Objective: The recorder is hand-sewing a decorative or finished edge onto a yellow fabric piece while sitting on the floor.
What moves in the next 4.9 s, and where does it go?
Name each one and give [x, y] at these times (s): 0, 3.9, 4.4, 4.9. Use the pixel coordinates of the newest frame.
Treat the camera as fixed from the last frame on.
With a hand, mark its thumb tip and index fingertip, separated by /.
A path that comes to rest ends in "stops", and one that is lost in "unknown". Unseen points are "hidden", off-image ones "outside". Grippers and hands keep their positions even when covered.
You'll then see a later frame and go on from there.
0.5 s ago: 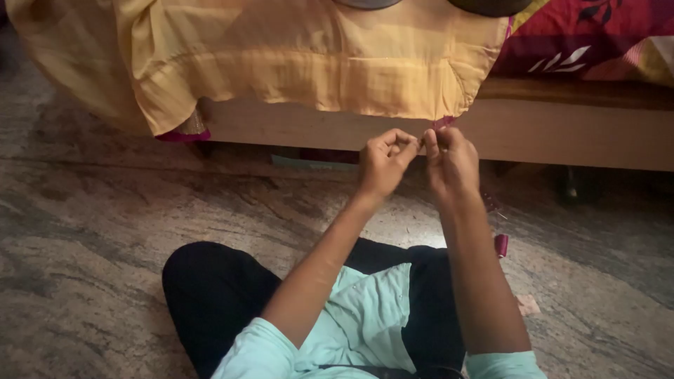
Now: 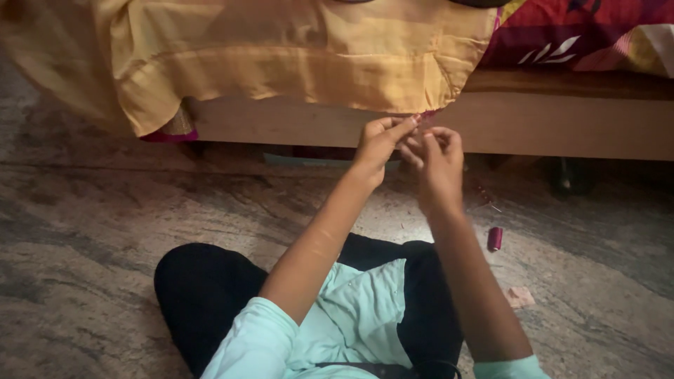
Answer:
black-handled scissors: [381, 370] hidden hidden [426, 348]
needle with maroon thread: [419, 124] [402, 134] stops
left hand: [413, 120]/[416, 127] [401, 133]/[401, 134] [394, 135]/[397, 137] [397, 138]/[400, 137]
right hand: [430, 133]/[431, 130] [416, 358]/[403, 341] unknown

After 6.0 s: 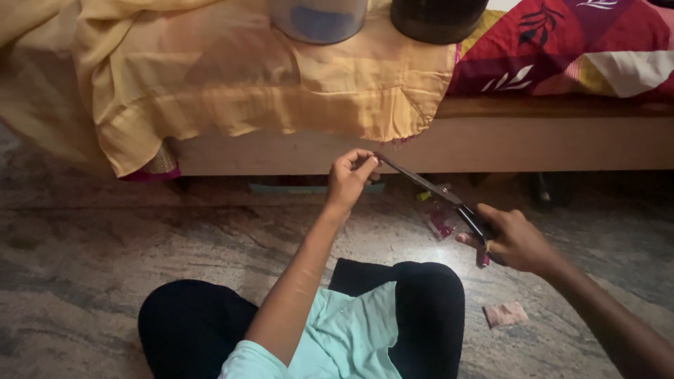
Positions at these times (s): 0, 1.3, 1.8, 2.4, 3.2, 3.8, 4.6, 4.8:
black-handled scissors: [455, 205] [409, 356] hidden hidden outside stops
needle with maroon thread: [376, 157] [374, 152] [385, 145] [381, 157] [359, 211] [326, 219] [337, 224] [342, 222]
left hand: [375, 159]/[377, 160] [375, 152]/[371, 154] [385, 148]/[383, 150] [385, 160]/[380, 161] [357, 210]/[357, 214] [326, 220]/[327, 219] [337, 226]/[338, 224] [342, 224]/[343, 223]
right hand: [459, 237]/[475, 234] [431, 358]/[426, 350] unknown

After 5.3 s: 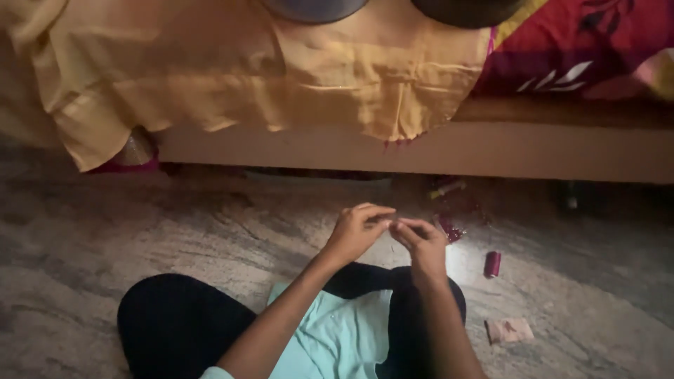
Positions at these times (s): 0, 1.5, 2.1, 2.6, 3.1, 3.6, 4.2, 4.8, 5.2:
needle with maroon thread: [394, 219] [384, 210] [384, 203] [411, 159] [391, 152] [386, 144] [387, 143] [415, 152] [435, 128]
left hand: [387, 221]/[391, 210] [370, 198]/[380, 193] [379, 203]/[377, 197] [378, 143]/[374, 147] [377, 136]/[373, 144] [378, 135]/[367, 151] [378, 135]/[373, 151] [380, 135]/[373, 148] [389, 146]/[394, 143]
right hand: [404, 224]/[402, 220] [386, 216]/[386, 211] [386, 200]/[384, 195] [432, 160]/[432, 153] [394, 156]/[397, 146] [394, 148]/[392, 139] [393, 148]/[391, 136] [410, 161]/[419, 153] [429, 145]/[429, 145]

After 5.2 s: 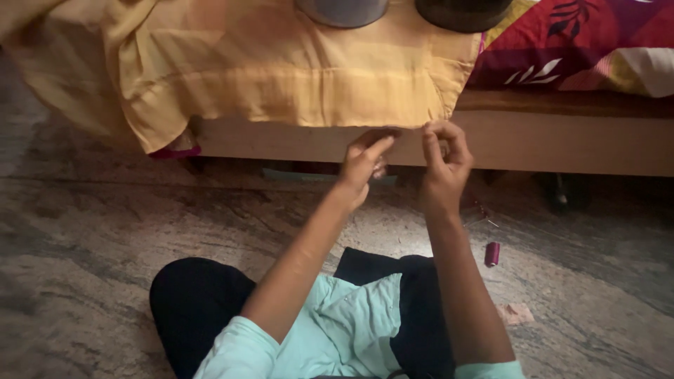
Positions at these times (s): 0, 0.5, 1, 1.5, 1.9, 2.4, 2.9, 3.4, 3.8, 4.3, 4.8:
needle with maroon thread: [429, 120] [419, 192] [455, 217] [492, 219] [505, 218] [446, 187] [417, 142] [416, 132] stops
left hand: [390, 140]/[394, 137] [392, 158]/[397, 153] [392, 146]/[396, 141] [392, 143]/[394, 139] [391, 143]/[393, 140] [390, 140]/[393, 139] [395, 144]/[392, 136] [401, 140]/[402, 133] [402, 141]/[403, 139] [400, 146]/[399, 146] [398, 146]/[398, 146]
right hand: [424, 134]/[424, 135] [438, 195]/[437, 194] [476, 220]/[477, 220] [518, 222]/[519, 223] [538, 221]/[539, 223] [475, 183]/[476, 177] [431, 145]/[428, 141] [425, 133]/[420, 131] stops

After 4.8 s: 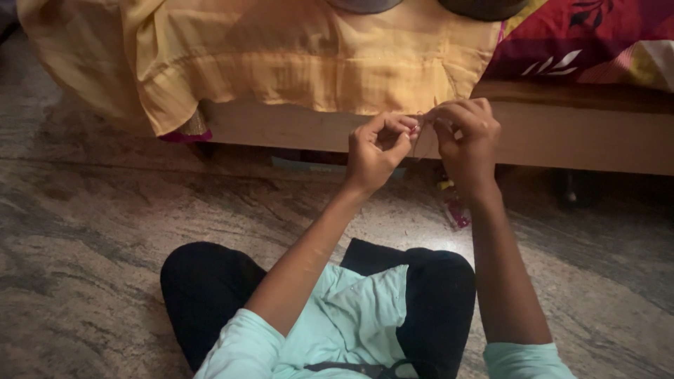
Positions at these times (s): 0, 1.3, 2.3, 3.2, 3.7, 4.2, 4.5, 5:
needle with maroon thread: [423, 120] [405, 148] [413, 138] [426, 122] [429, 123] [429, 114] [428, 123] [411, 137]
left hand: [407, 133]/[408, 133] [401, 145]/[403, 143] [404, 139]/[407, 142] [425, 107]/[426, 120] [424, 122]/[425, 118] [427, 111]/[428, 113] [417, 121]/[416, 119] [403, 135]/[397, 139]
right hand: [437, 121]/[430, 115] [400, 267]/[397, 266] [423, 137]/[422, 134] [422, 144]/[419, 132] [435, 118]/[433, 121] [440, 118]/[440, 113] [431, 128]/[432, 126] [433, 134]/[430, 136]

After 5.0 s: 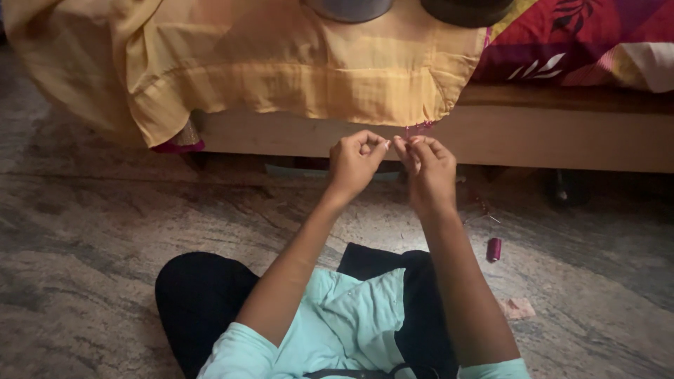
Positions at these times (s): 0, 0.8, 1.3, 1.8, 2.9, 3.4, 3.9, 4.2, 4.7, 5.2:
black-handled scissors: [376, 374] [376, 374] [376, 374] [376, 374] [376, 374] [376, 374] [376, 374] [376, 374] [372, 376] [413, 359]
needle with maroon thread: [394, 143] [407, 131] [416, 132] [420, 129] [394, 150] [403, 154] [407, 141] [403, 143] [395, 144] [392, 136]
left hand: [386, 142]/[380, 146] [403, 107]/[410, 142] [411, 134]/[411, 133] [412, 132]/[410, 130] [383, 151]/[380, 155] [400, 156]/[401, 158] [402, 139]/[406, 141] [398, 144]/[401, 143] [392, 144]/[396, 144] [390, 137]/[393, 139]
right hand: [416, 141]/[413, 143] [408, 148]/[405, 135] [419, 134]/[418, 132] [425, 135]/[424, 131] [417, 142]/[416, 142] [420, 135]/[417, 140] [411, 147]/[409, 148] [393, 230]/[397, 221] outside outside/[439, 360]

